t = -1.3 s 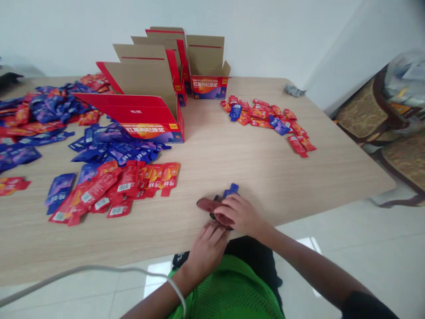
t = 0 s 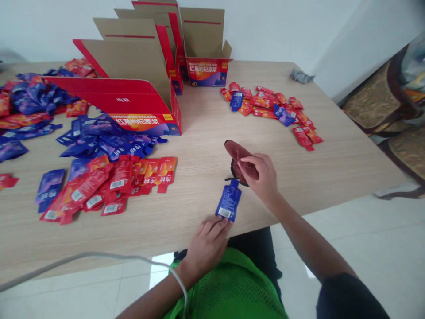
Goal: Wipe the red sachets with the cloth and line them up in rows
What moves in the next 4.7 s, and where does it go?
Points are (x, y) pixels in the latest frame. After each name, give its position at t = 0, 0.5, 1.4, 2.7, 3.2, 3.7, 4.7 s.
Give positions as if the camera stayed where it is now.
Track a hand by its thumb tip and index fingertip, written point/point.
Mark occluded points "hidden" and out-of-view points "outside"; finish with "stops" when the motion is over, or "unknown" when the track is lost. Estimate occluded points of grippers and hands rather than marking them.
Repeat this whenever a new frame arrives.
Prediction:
brown cloth: (239, 162) (223, 179) (280, 185) (227, 175) (217, 209) (236, 172) (218, 209)
blue sachet: (229, 201) (228, 204) (227, 197) (233, 201) (233, 192) (233, 200) (233, 192)
left hand: (226, 238)/(232, 223) (227, 238)/(233, 223) (237, 189)/(237, 183) (228, 238)/(237, 229) stops
right hand: (240, 170)/(237, 163) (229, 184)/(225, 181) (286, 185)/(289, 181) (234, 182)/(230, 178) (225, 214)/(221, 212) (239, 181)/(238, 175) (228, 213)/(223, 211)

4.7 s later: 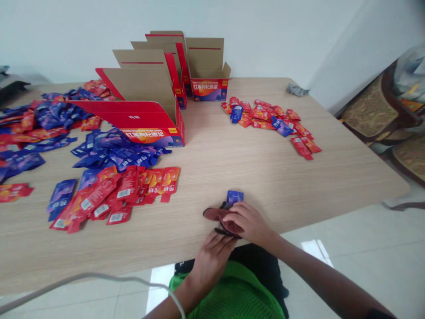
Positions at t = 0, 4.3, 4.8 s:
brown cloth: (220, 219) (273, 197) (270, 197)
left hand: (231, 248)/(240, 240) (163, 159)/(152, 166) (300, 156)/(301, 153)
right hand: (229, 222)/(225, 221) (279, 194)/(280, 192) (276, 198)/(274, 197)

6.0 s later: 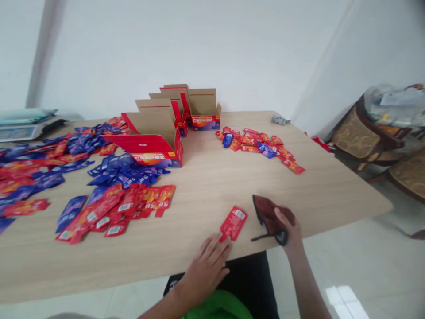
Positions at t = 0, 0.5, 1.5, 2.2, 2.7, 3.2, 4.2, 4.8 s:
brown cloth: (268, 217) (218, 226) (233, 198) (231, 202) (215, 229) (244, 192) (266, 198) (276, 211)
red sachet: (233, 223) (235, 215) (232, 225) (232, 226) (235, 218) (233, 224) (234, 226) (230, 232)
left hand: (227, 267)/(233, 247) (224, 266)/(231, 254) (219, 266)/(232, 254) (219, 266)/(232, 254) (221, 266)/(232, 255) (219, 264)/(232, 253) (232, 270)/(235, 250) (222, 251)/(229, 245)
right hand: (276, 211)/(277, 208) (224, 231)/(221, 226) (239, 201)/(237, 198) (237, 204)/(234, 202) (222, 233)/(217, 229) (244, 197)/(243, 192) (268, 199)/(273, 194) (279, 210)/(285, 208)

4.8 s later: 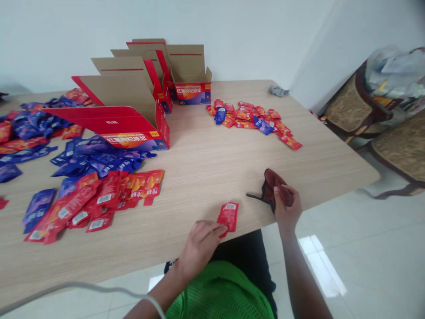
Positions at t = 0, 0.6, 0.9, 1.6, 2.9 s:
brown cloth: (273, 191) (272, 191) (270, 189) (206, 191) (198, 214)
red sachet: (228, 218) (211, 210) (211, 210) (211, 214) (209, 203)
left hand: (219, 236)/(226, 229) (212, 196)/(212, 186) (216, 240)/(217, 225) (214, 248)/(218, 234) (214, 247)/(217, 237)
right hand: (276, 189)/(283, 186) (276, 190)/(283, 187) (273, 188)/(280, 185) (213, 194)/(208, 190) (206, 218)/(201, 216)

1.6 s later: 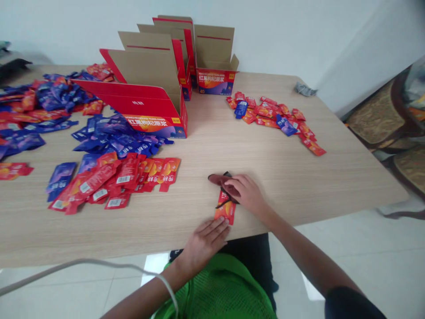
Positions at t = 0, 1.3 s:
brown cloth: (223, 185) (213, 207)
red sachet: (226, 208) (224, 197)
right hand: (230, 189)/(225, 185) (221, 212)/(217, 210)

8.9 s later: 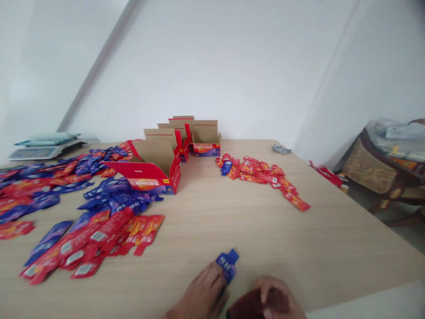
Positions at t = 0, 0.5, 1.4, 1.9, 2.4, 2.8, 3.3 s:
brown cloth: (256, 306) (258, 274) (225, 239) (209, 255) (185, 293) (226, 241) (199, 267)
blue sachet: (226, 266) (212, 289) (211, 287) (208, 294) (217, 274) (212, 288) (205, 299)
left hand: (227, 296)/(233, 280) outside outside outside outside outside outside
right hand: (266, 317)/(263, 302) (265, 266)/(269, 258) (226, 245)/(224, 239) (216, 264)/(213, 258) (193, 302)/(187, 295) (228, 247)/(225, 241) (203, 278)/(201, 273)

